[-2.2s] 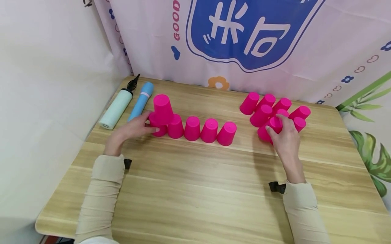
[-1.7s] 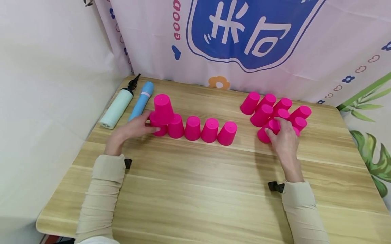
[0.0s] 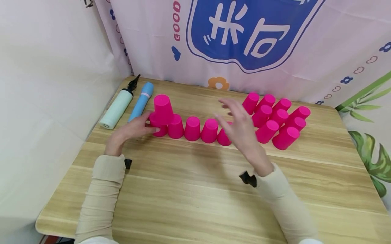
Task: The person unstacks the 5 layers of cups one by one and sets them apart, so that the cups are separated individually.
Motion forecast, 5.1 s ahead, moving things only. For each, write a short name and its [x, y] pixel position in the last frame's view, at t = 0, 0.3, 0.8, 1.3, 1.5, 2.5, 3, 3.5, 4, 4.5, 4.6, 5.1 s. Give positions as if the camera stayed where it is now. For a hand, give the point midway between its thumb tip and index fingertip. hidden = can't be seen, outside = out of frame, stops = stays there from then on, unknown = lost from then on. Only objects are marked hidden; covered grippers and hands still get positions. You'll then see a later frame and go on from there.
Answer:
pink plastic cup: [164, 109] [164, 109] [162, 109] [160, 111] [194, 109] [278, 147] [274, 147] stops
right hand: [210, 108] [165, 105] [153, 104] [154, 106] [189, 103] [276, 139] [271, 141] [275, 140] [262, 132] [190, 118] [183, 116] [220, 129]

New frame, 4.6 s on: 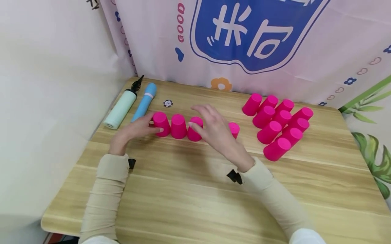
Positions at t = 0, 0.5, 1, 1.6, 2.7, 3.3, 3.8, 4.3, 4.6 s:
pink plastic cup: [233, 130] [227, 134] [230, 132] [292, 117] [320, 129] stops
right hand: [187, 117] [223, 129] [225, 128] [290, 114] [322, 121] [317, 121] [308, 106] [217, 123] [205, 127]

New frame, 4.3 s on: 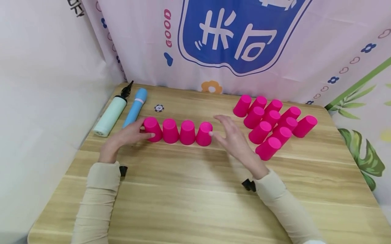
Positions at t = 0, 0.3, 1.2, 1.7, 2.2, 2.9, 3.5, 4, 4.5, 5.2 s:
pink plastic cup: [204, 134] [203, 134] [327, 115] [318, 126] [302, 133] stops
right hand: [207, 125] [196, 130] [325, 107] [312, 120] [303, 123] [300, 125] [301, 129] [308, 116] [202, 123] [182, 129]

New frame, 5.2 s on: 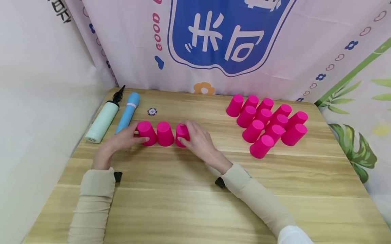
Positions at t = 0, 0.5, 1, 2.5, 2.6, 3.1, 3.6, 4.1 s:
pink plastic cup: [181, 135] [255, 121] [310, 140] [287, 148] stops
right hand: [175, 131] [254, 120] [312, 133] [286, 141] [286, 141] [287, 132] [226, 125] [177, 130]

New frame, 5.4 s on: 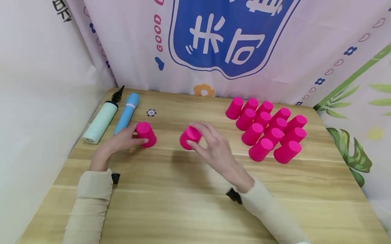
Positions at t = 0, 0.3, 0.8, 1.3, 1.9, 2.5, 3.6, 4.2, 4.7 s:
pink plastic cup: [190, 138] [245, 136] [303, 154] [285, 168] [276, 167] [276, 167] [283, 167] stops
pink plastic cup: [146, 134] [146, 134] [146, 134] [146, 134] [146, 134] [146, 134] [146, 139] [181, 147] [232, 153]
left hand: [141, 134] [141, 134] [141, 135] [140, 137] [139, 138] [139, 137] [140, 137] [176, 144] [226, 150]
right hand: [184, 134] [244, 133] [304, 149] [284, 162] [275, 160] [273, 160] [248, 164] [240, 166] [242, 173]

